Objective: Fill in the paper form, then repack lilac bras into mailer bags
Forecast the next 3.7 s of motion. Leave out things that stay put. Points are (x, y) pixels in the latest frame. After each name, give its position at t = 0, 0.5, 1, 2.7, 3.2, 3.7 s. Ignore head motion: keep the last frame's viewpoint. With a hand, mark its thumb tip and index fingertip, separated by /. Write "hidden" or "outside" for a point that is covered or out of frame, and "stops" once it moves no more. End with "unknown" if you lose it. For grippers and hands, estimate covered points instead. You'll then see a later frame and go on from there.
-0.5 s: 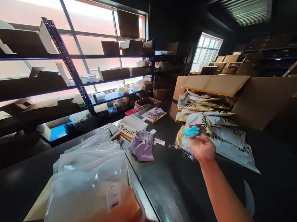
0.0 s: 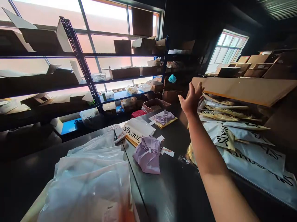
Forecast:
right hand: (181, 99)/(189, 88) (166, 163)/(168, 159) outside unknown

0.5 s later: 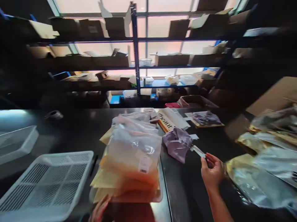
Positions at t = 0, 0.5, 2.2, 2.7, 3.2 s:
roll of labels with blue backing: hidden outside hidden (74, 220) (83, 219)
left hand: (110, 210)/(107, 196) outside unknown
right hand: (201, 156)/(205, 154) outside unknown

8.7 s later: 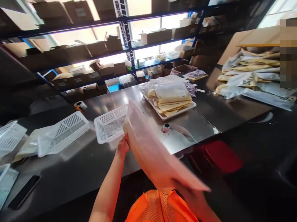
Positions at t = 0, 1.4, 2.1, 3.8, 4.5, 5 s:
translucent and tan plastic mailer bag: (155, 153) (135, 154) (137, 156) (144, 147) (141, 147) (137, 150)
printed paper form: hidden hidden hidden (147, 154) (142, 153) (162, 113)
left hand: (128, 130)/(132, 132) (141, 134)/(140, 130) (156, 159)/(157, 160) (140, 146)/(140, 148) (139, 147)/(137, 148) (141, 167)/(142, 160)
right hand: (171, 181)/(163, 176) (156, 150)/(158, 152) (158, 155)/(158, 154) (148, 163)/(146, 162) (141, 161)/(141, 162) (170, 114)/(174, 115)

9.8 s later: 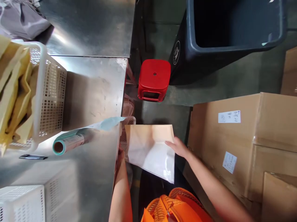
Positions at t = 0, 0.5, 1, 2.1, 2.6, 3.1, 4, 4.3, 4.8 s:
translucent and tan plastic mailer bag: (151, 150) (121, 140) (128, 136) hidden hidden hidden hidden hidden hidden
right hand: (163, 141)/(161, 137) (121, 139)/(122, 136) (153, 156)/(151, 147) unknown

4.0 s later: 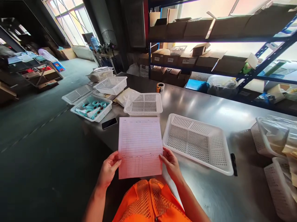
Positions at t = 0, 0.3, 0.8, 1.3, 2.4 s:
printed paper form: (140, 147) (149, 152) (149, 156) stops
left hand: (124, 158)/(123, 151) (133, 154)/(132, 147) (137, 155)/(137, 155) (133, 154)/(135, 157) (138, 157)/(138, 159)
right hand: (161, 155)/(162, 148) (169, 156)/(169, 147) (169, 165)/(171, 159) (172, 169)/(173, 164) (161, 177)/(159, 166)

